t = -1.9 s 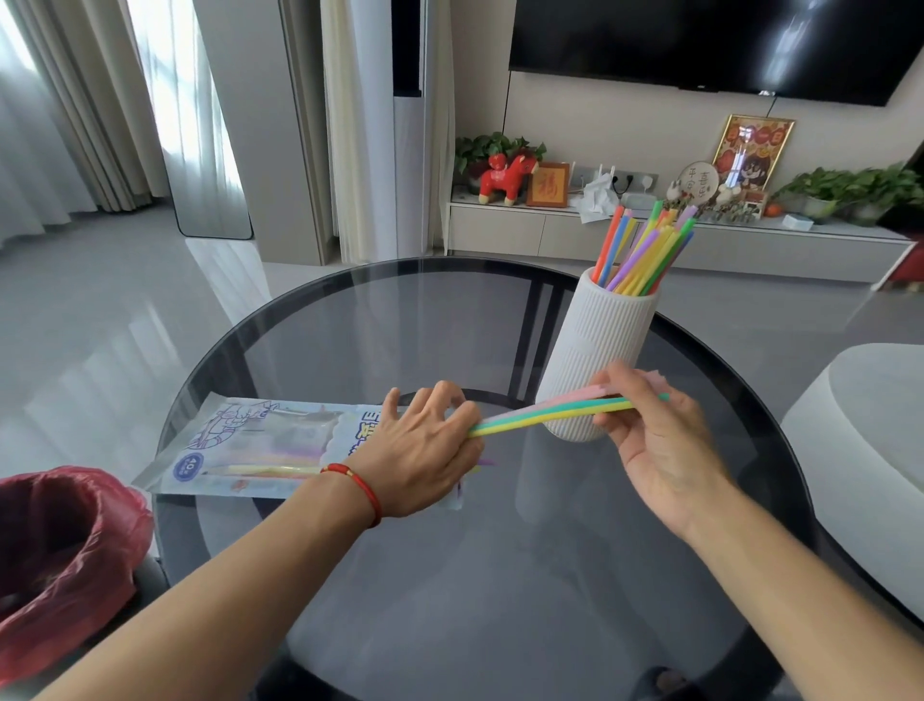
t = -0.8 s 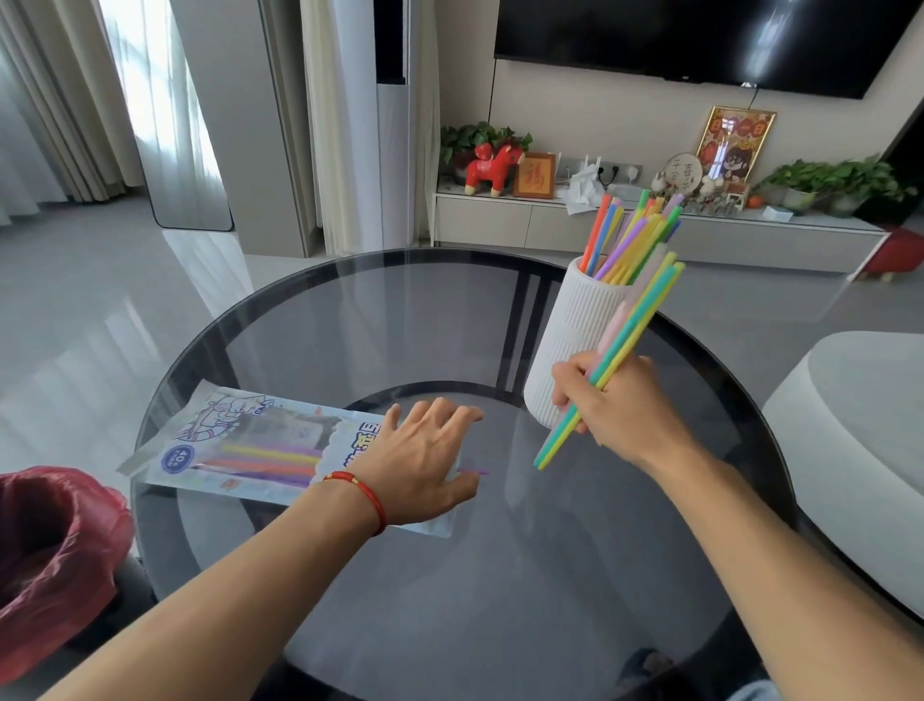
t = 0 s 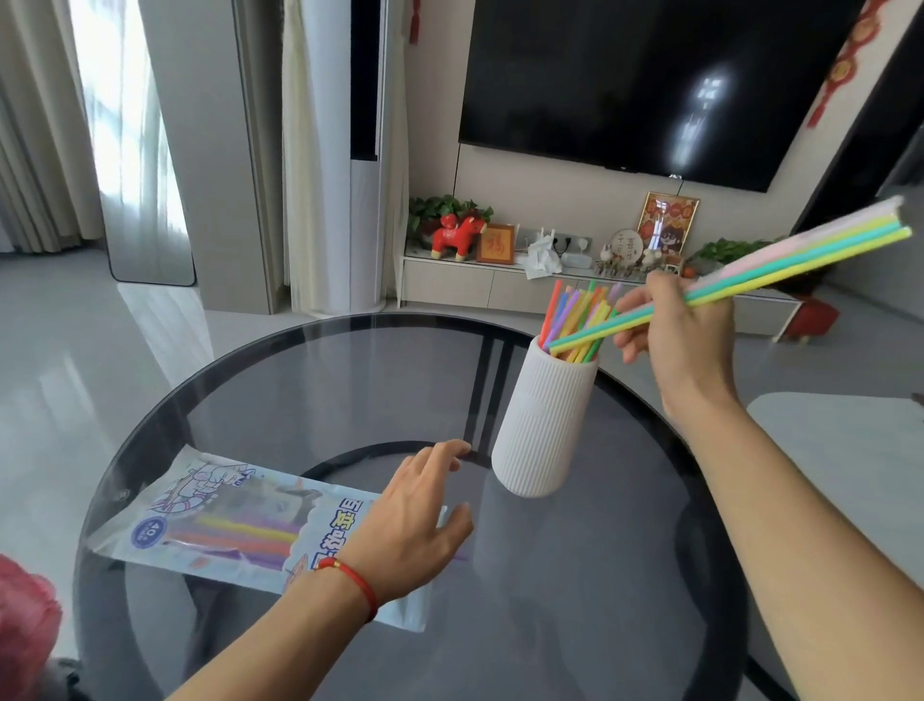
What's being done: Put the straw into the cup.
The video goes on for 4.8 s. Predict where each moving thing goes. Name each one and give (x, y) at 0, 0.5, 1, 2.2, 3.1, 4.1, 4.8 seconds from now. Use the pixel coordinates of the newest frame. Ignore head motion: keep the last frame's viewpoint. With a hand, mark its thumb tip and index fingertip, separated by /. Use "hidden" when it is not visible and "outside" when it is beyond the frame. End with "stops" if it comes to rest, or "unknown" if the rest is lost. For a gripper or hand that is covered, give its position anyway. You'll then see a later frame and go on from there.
plastic straw wrapper: (267, 532) (267, 532) (267, 532) (287, 454) (274, 478) (251, 513) (250, 524)
bunch of green, yellow and pink straws: (715, 286) (579, 322) (575, 335) hidden hidden hidden hidden
bunch of purple, orange and yellow straws: (253, 541) (253, 541) (253, 541) (297, 480) (355, 512) (465, 487) (606, 423)
left hand: (469, 498)/(473, 445) (471, 497)/(474, 446) (460, 520)/(462, 456) (374, 555)/(456, 463) (367, 537)/(436, 442) (434, 493)/(412, 493) (444, 551)/(437, 483)
right hand: (654, 284)/(628, 311) (594, 260)/(621, 251) (583, 298)/(576, 266) (448, 503)/(424, 531) (454, 507)/(452, 501) (559, 422)/(488, 459) (585, 380)/(571, 414)

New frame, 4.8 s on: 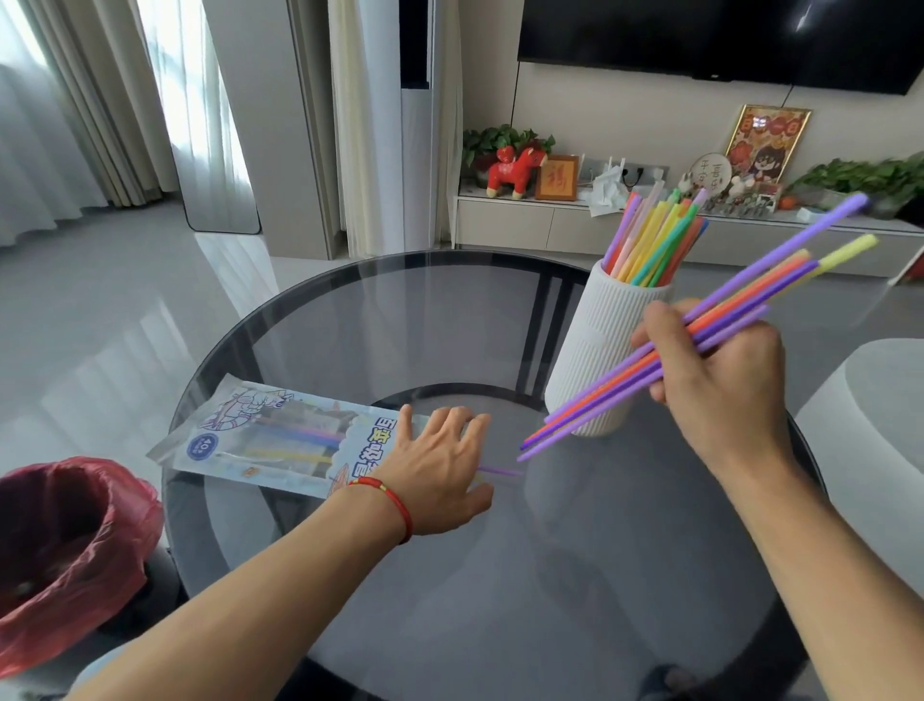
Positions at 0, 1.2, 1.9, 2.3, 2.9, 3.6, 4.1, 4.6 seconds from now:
plastic straw wrapper: (310, 445) (310, 445) (310, 445) (310, 445) (310, 445) (341, 378) (343, 289) (333, 278)
bunch of purple, orange and yellow straws: (686, 335) (833, 138) (689, 189) (647, 236) stops
bunch of purple, blue and yellow straws: (325, 448) (325, 448) (325, 448) (325, 448) (325, 448) (364, 398) (359, 345) (363, 351)
left hand: (493, 482)/(486, 416) (502, 450)/(510, 387) (497, 444)/(505, 383) (497, 440)/(504, 381) (444, 546)/(468, 411) (447, 483)/(509, 388) (456, 391)/(502, 366) (425, 401)/(518, 346)
right hand: (657, 302)/(637, 341) (721, 173)/(700, 219) (700, 147)/(703, 178) (682, 174)/(781, 52) (613, 283)/(598, 285) (504, 417)/(466, 446) (481, 432)/(466, 436) (494, 420)/(482, 426)

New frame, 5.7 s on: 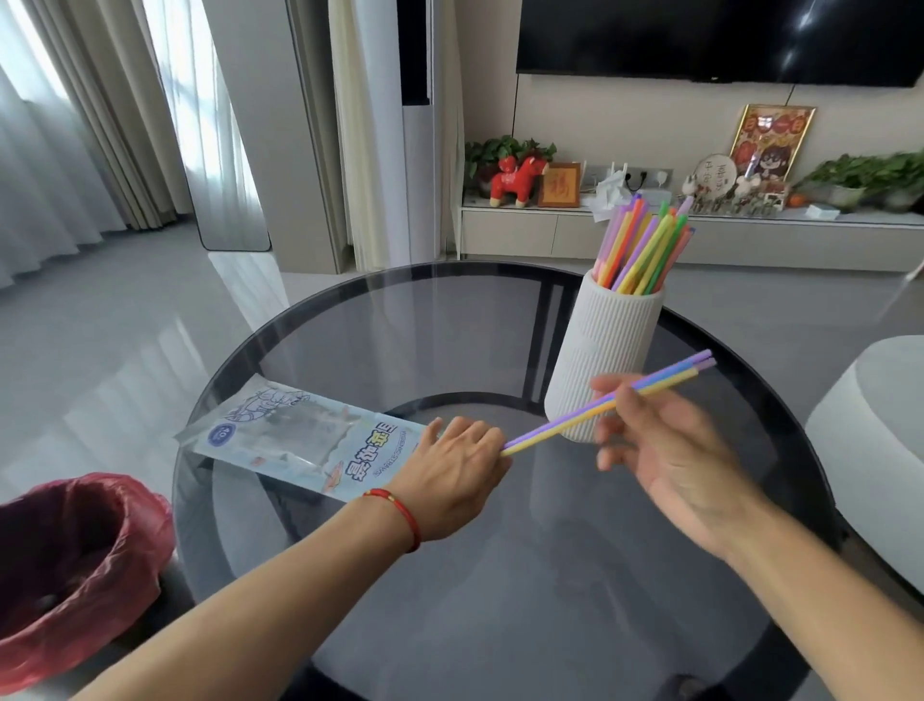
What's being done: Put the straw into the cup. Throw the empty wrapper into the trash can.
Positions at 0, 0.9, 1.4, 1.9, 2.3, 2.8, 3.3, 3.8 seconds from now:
plastic straw wrapper: (329, 448) (306, 446) (306, 446) (306, 446) (306, 446) (306, 446) (317, 443) (99, 504)
bunch of purple, blue and yellow straws: (592, 409) (702, 315) (764, 155) (671, 196) (632, 242) (613, 255) (613, 255) hidden
left hand: (506, 453)/(488, 462) (493, 468)/(503, 395) (492, 461)/(501, 387) (492, 461)/(500, 391) (489, 462)/(498, 392) (483, 459)/(491, 392) (387, 470)/(377, 441) (18, 551)/(23, 515)
right hand: (615, 393)/(588, 396) (633, 321)/(618, 337) (680, 201)/(672, 237) (627, 192)/(656, 226) (646, 186)/(651, 141) (637, 223)/(642, 182) (393, 475)/(435, 436) (130, 489)/(149, 515)

